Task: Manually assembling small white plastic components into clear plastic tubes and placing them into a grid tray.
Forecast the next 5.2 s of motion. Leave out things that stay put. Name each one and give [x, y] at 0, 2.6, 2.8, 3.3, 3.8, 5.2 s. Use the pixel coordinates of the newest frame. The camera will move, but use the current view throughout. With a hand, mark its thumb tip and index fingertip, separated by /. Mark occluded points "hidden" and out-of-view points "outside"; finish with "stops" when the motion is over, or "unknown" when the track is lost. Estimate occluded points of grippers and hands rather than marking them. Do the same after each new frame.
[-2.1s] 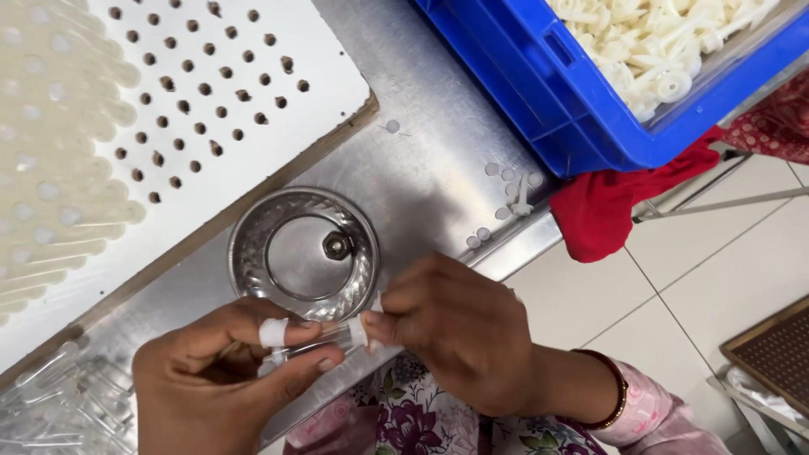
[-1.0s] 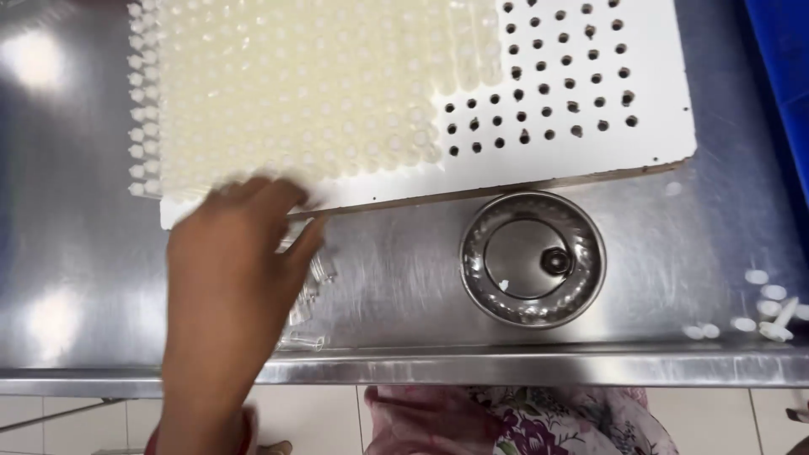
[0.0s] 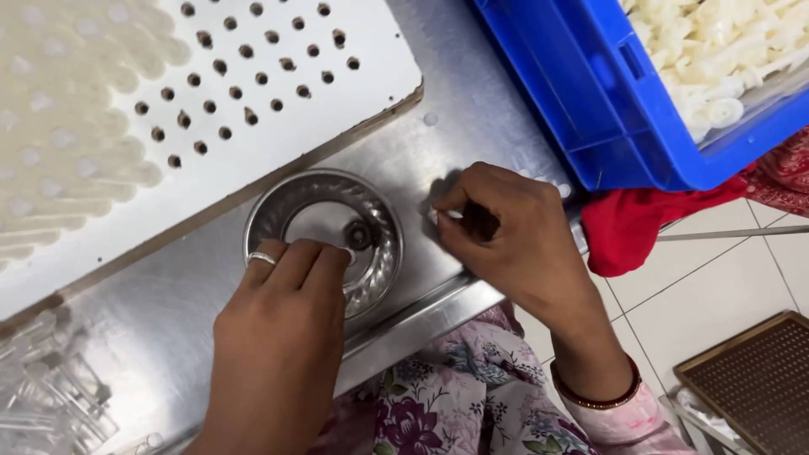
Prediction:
white plastic plunger: hidden hidden hidden outside hidden [390, 338]
left hand: [332, 288]/[345, 260] [0, 376]/outside [99, 422]/[83, 406] unknown

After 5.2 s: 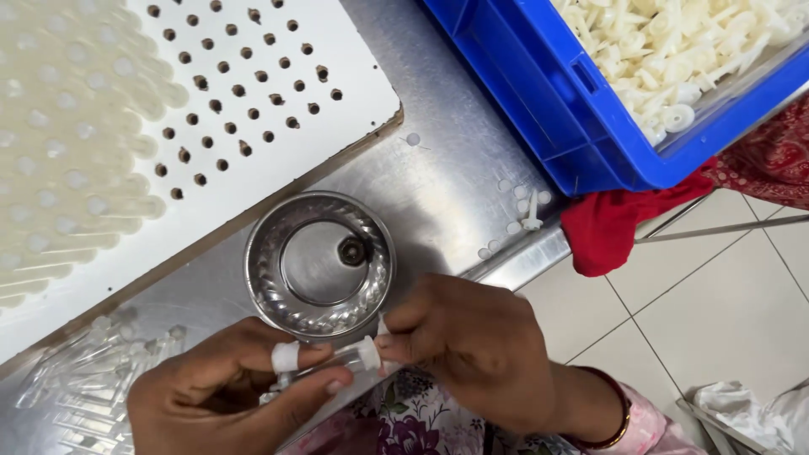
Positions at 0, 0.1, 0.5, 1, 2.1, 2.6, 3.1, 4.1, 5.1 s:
clear plastic tube: hidden hidden hidden hidden [258, 366] [279, 340] [314, 295] [334, 361] [129, 223]
left hand: [324, 366]/[314, 348] [329, 365]/[317, 348] [235, 221]/[209, 225] [193, 345]/[220, 312] [185, 387]/[202, 358] [318, 319]/[318, 296] [330, 299]/[310, 279] [315, 370]/[309, 350] [162, 236]/[125, 207]
right hand: [385, 359]/[396, 356] [387, 353]/[397, 353] [563, 158]/[607, 102] [591, 83]/[579, 7] [622, 34]/outside unknown

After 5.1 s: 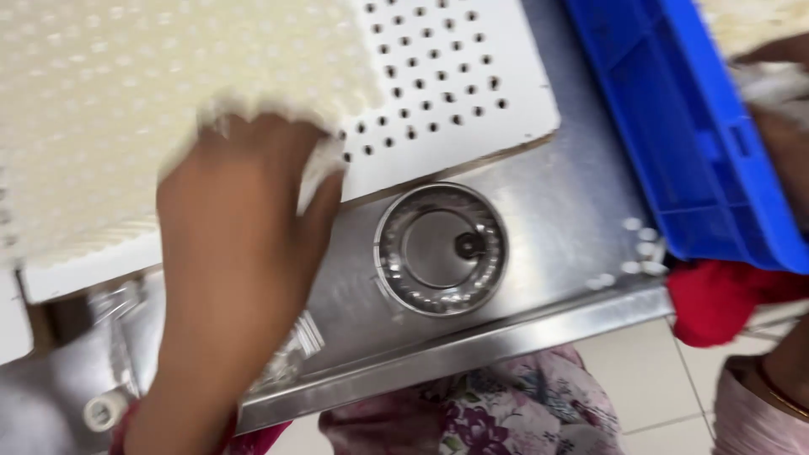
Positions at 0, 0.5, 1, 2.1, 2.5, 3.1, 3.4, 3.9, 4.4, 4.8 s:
clear plastic tube: hidden hidden [356, 292] [368, 305] [382, 292] [412, 285] [430, 281] [462, 273] [324, 148] hidden
handful of white plastic plungers: hidden hidden outside outside outside [697, 230] [597, 289] [563, 305] [588, 236] [606, 235]
white plastic plunger: hidden hidden hidden hidden hidden hidden [538, 288] [497, 272] hidden hidden
left hand: [336, 185]/[321, 154] [308, 306]/[294, 272] [363, 304]/[369, 275] [372, 318]/[376, 294] [387, 305]/[389, 283] [413, 285]/[418, 266] [434, 267]/[434, 247] [456, 285]/[447, 268] [336, 141]/[323, 139] [307, 333]/[278, 330]

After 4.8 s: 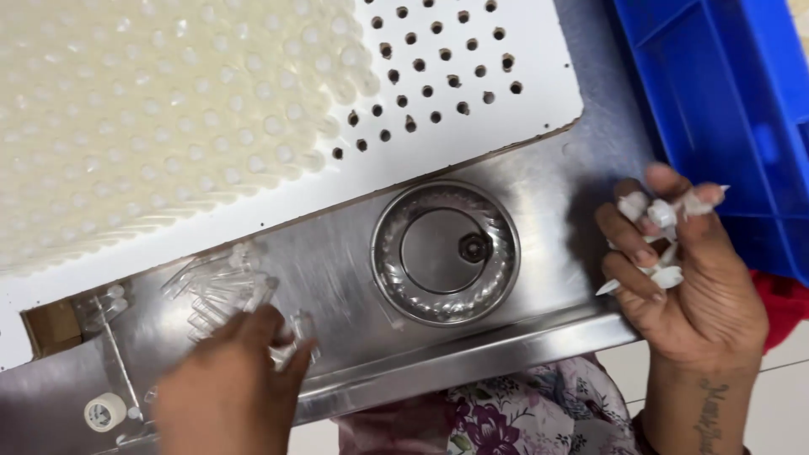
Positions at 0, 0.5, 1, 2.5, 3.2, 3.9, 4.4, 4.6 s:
handful of white plastic plungers: [657, 243] [634, 227] [629, 262] [618, 231] [616, 243] [618, 221] [586, 233] [584, 260]
clear plastic tube: [291, 339] [396, 314] hidden [380, 192] hidden hidden hidden hidden
white plastic plunger: hidden [626, 199] [565, 247] hidden hidden hidden hidden hidden
white plastic plunger: hidden hidden hidden hidden hidden hidden [584, 200] [556, 221]
left hand: [308, 334]/[277, 331] [406, 318]/[398, 297] [453, 257]/[461, 238] [422, 200]/[389, 211] [274, 333]/[239, 343] [418, 299]/[426, 278] [436, 292]/[441, 272] [446, 280]/[452, 259]
right hand: [694, 204]/[649, 190] [659, 202]/[645, 197] [563, 255]/[578, 241] [606, 209]/[595, 178] [649, 234]/[638, 225] [642, 193]/[615, 174] [600, 198]/[573, 170] [573, 228]/[563, 189]

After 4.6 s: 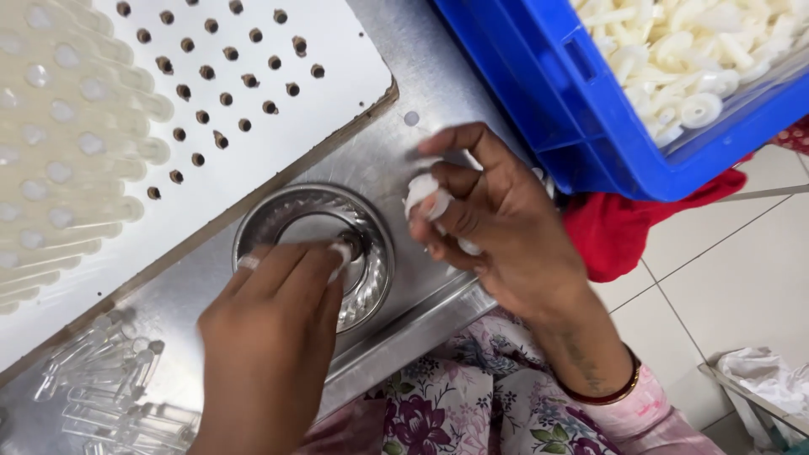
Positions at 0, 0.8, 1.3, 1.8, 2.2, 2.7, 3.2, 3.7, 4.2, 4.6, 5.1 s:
handful of white plastic plungers: [458, 227] [473, 200] [482, 184] [507, 177] [510, 182] [503, 178] [515, 198] [526, 194] [536, 190] [510, 164] [497, 167]
clear plastic tube: [305, 310] [313, 321] [152, 135] hidden hidden hidden hidden hidden hidden hidden hidden
white plastic plunger: [422, 192] [350, 300] hidden hidden hidden hidden hidden hidden hidden hidden hidden
clear plastic tube: hidden hidden hidden hidden hidden [194, 391] [268, 363] [337, 338] [154, 268] [155, 188] hidden
white plastic plunger: hidden hidden hidden hidden [497, 122] [487, 117] [454, 193] [397, 337] hidden hidden hidden
left hand: [334, 277]/[332, 254] [329, 328]/[301, 329] [177, 128]/[146, 124] [136, 385]/[155, 333] [157, 420]/[162, 394] [251, 369]/[244, 349] [343, 277]/[370, 235] [347, 352]/[340, 326] [208, 270]/[176, 271] [170, 230]/[142, 201] [307, 321]/[258, 309]
right hand: [439, 196]/[422, 157] [372, 299]/[380, 300] [481, 205]/[460, 166] [508, 152]/[487, 119] [509, 132]/[497, 105] [511, 141]/[487, 105] [469, 208]/[459, 167] [417, 344]/[419, 338] [534, 168]/[527, 182] [524, 187]/[536, 148] [514, 153]/[498, 127]

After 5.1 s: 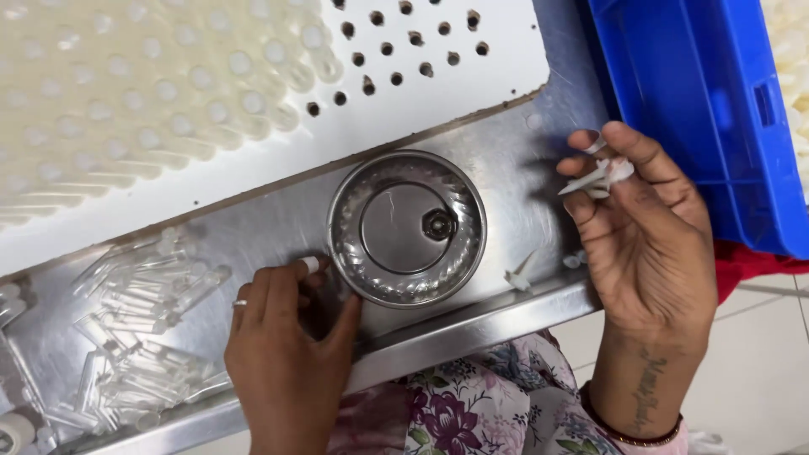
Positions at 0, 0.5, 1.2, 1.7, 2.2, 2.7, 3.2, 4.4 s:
handful of white plastic plungers: [598, 177] [593, 184] [609, 213] hidden hidden hidden hidden hidden
clear plastic tube: hidden [322, 316] [370, 288] [404, 268] [423, 309] [343, 85] hidden hidden
white plastic plunger: hidden hidden [573, 219] [520, 282] [461, 295] hidden hidden hidden
white plastic plunger: [521, 272] [521, 272] [521, 272] [524, 270] [527, 269] [531, 267] [554, 225] [546, 283]
clear plastic tube: hidden hidden hidden hidden hidden hidden [180, 282] [436, 259]
left hand: [351, 295]/[305, 272] [313, 333]/[312, 304] [436, 259]/[444, 242] [372, 269]/[371, 252] [396, 334]/[379, 304] [347, 74]/[316, 81] [218, 286]/[196, 269] [440, 267]/[434, 237]
right hand: [622, 167]/[611, 137] [617, 182]/[624, 159] [574, 217]/[587, 178] [531, 264]/[564, 252] [482, 295]/[506, 294] [517, 277]/[546, 251] [561, 227]/[561, 195] [558, 283]/[575, 271]

